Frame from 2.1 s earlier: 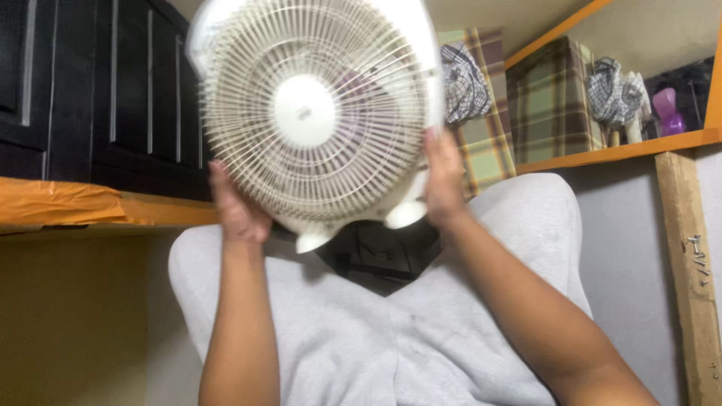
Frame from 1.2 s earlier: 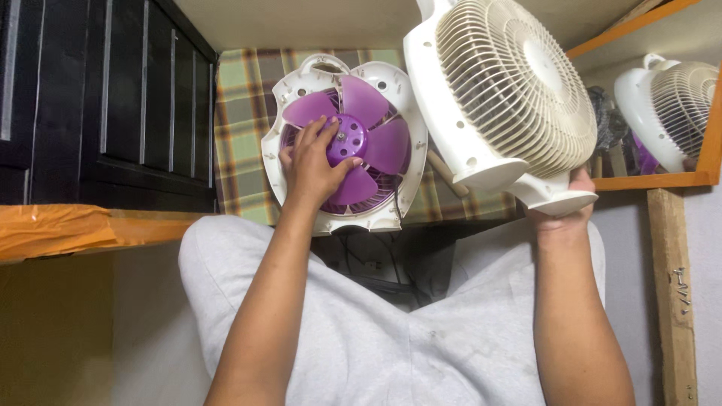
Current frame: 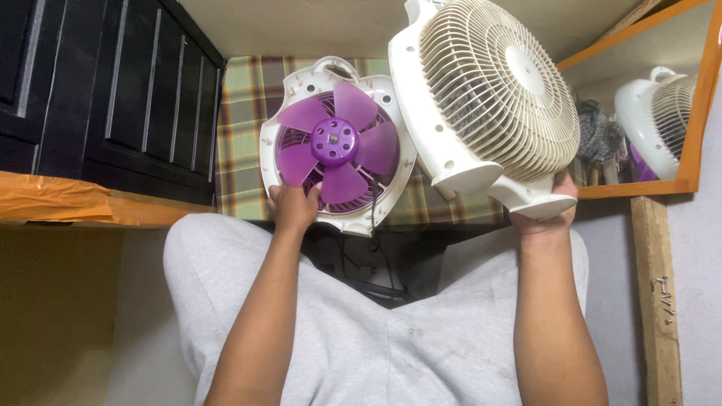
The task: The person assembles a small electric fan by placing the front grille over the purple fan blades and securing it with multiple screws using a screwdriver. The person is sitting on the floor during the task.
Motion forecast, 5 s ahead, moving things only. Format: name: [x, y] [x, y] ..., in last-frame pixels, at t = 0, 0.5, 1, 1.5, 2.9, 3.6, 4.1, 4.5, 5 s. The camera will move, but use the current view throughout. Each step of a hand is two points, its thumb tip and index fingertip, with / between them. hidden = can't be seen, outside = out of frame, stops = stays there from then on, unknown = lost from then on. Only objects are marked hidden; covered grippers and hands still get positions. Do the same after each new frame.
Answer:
white fan grille cover: [489, 96] [489, 98] [489, 97] [492, 96] [490, 96] [488, 97] [493, 97] [499, 98] [512, 86]
left hand: [321, 188]/[307, 178] [339, 182]/[317, 171] [337, 182]/[319, 173] [342, 182]/[317, 174] [342, 172]/[318, 162] [343, 175]/[321, 162] [332, 199]/[280, 173] [303, 205]/[267, 189] [311, 181]/[280, 182]

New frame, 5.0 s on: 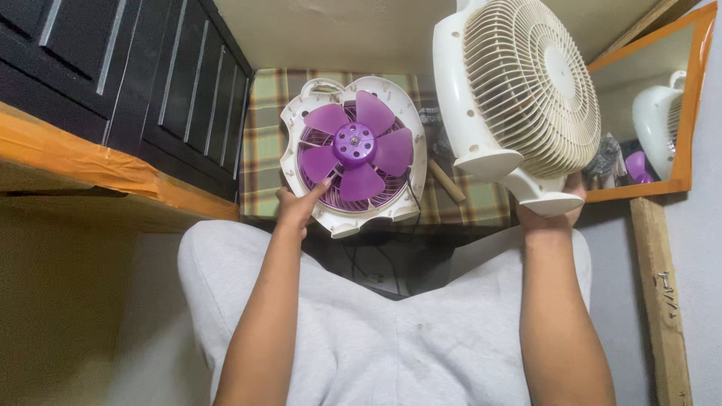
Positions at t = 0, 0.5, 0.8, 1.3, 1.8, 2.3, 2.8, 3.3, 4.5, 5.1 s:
white fan grille cover: [521, 95] [480, 102] [398, 119] [369, 131] [363, 135] [361, 139] [362, 139] [361, 137] [356, 140] [356, 143]
left hand: [328, 183]/[296, 185] [306, 167]/[286, 176] [299, 150]/[305, 142] [317, 161]/[292, 146] [323, 164]/[285, 152] [326, 169]/[287, 158] [328, 167]/[289, 156] [328, 165]/[287, 157] [314, 155]/[299, 173] [337, 176]/[288, 180]
right hand: [578, 159]/[558, 133] [548, 156]/[527, 134] [486, 150]/[456, 136] [452, 160]/[440, 155] [437, 160]/[435, 150] [432, 164]/[431, 154] [432, 164]/[433, 150] [432, 163]/[434, 148] [410, 184]/[404, 189] [395, 217]/[394, 221]

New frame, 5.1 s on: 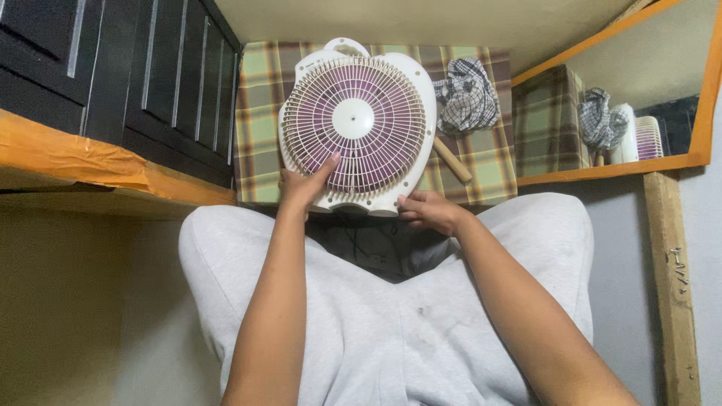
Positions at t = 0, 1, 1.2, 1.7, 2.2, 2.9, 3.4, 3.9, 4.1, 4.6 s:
left hand: [338, 160]/[288, 167] [331, 159]/[295, 172] [330, 157]/[291, 170] [325, 157]/[290, 164] [374, 197]/[378, 198] [383, 191]/[382, 194] [382, 192]/[380, 198] [376, 190]/[370, 200] stops
right hand: [399, 199]/[397, 204] [393, 186]/[388, 193] [397, 182]/[408, 168] [394, 187]/[433, 168] [395, 191]/[401, 184] [395, 218]/[396, 211] [416, 170]/[411, 169] [410, 169]/[406, 175] stops

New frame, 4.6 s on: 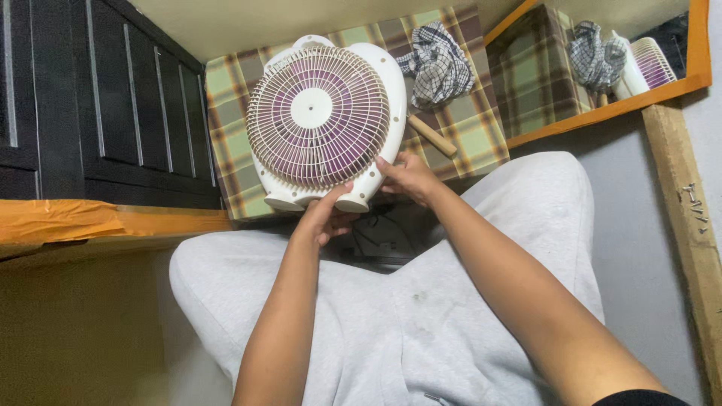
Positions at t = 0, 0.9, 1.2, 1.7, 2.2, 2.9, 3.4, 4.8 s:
left hand: [349, 185]/[352, 197] [360, 198]/[351, 214] [357, 199]/[351, 212] [353, 198]/[346, 208] [351, 198]/[341, 209] [345, 201]/[351, 204] [353, 201]/[353, 198] [349, 195]/[348, 192]
right hand: [377, 160]/[382, 157] [375, 165]/[407, 125] [372, 161]/[405, 124] [373, 163]/[405, 127] [372, 166]/[403, 131] [375, 171]/[402, 140] [382, 171]/[396, 136] [376, 169]/[393, 124]

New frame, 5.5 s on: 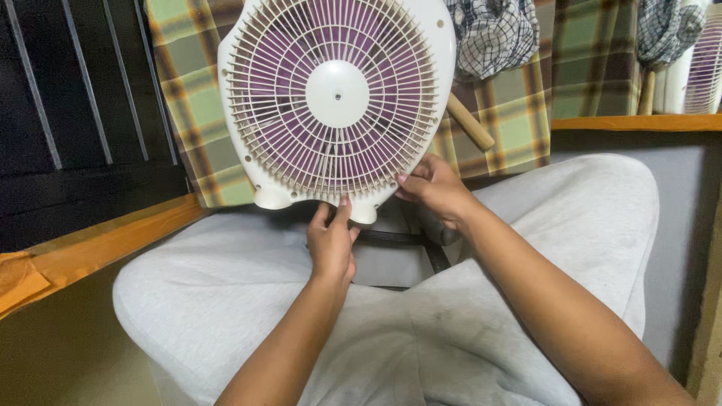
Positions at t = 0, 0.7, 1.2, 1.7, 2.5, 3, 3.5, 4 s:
white fan grille cover: [335, 96] [330, 94] [329, 98] [333, 88] [333, 94] [349, 100] stops
white fan body with purple blades: [335, 99] [331, 97] [329, 101] [332, 92] [333, 99] [350, 106] stops
left hand: [345, 199]/[343, 191] [339, 202]/[315, 193] [214, 150]/[195, 126] [224, 115]/[232, 99] [228, 139]/[233, 124] [303, 164]/[292, 147] [638, 258]/[647, 235] outside
right hand: [399, 175]/[401, 157] [412, 167]/[429, 132] [436, 117]/[451, 85] [443, 100]/[433, 89] [446, 95]/[419, 101] [474, 137]/[474, 122] [718, 280]/outside outside

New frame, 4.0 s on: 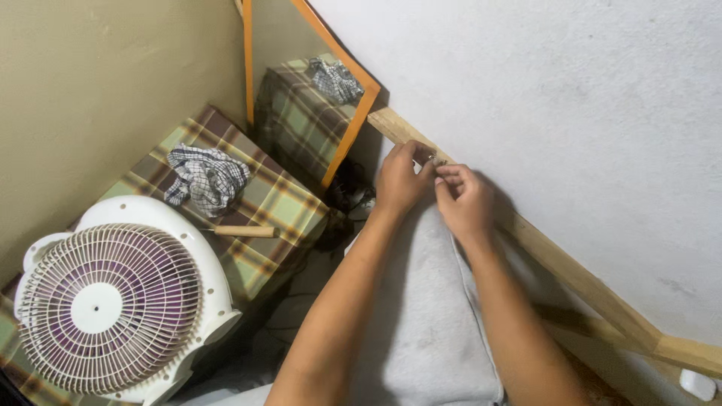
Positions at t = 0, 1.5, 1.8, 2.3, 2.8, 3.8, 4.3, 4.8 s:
wooden-handled screwdriver: [232, 231] [251, 229] [226, 233] [201, 309] [201, 312] [206, 303] [228, 311] [232, 312]
small metal screw: [432, 160] hidden hidden [118, 348] [117, 354] [118, 348] [168, 362] [182, 355]
left hand: [435, 163]/[428, 153] [135, 360]/[139, 353] [123, 361]/[125, 353] [112, 362]/[118, 353] [107, 364]/[115, 355] [90, 373]/[102, 351] [121, 347]/[88, 340] [141, 345]/[67, 324]
right hand: [439, 181]/[441, 171] [277, 242]/[278, 224] [247, 252]/[264, 242] [220, 310]/[224, 296] [217, 313]/[223, 300] [225, 305]/[229, 294] [228, 313]/[248, 290] [230, 313]/[251, 292]

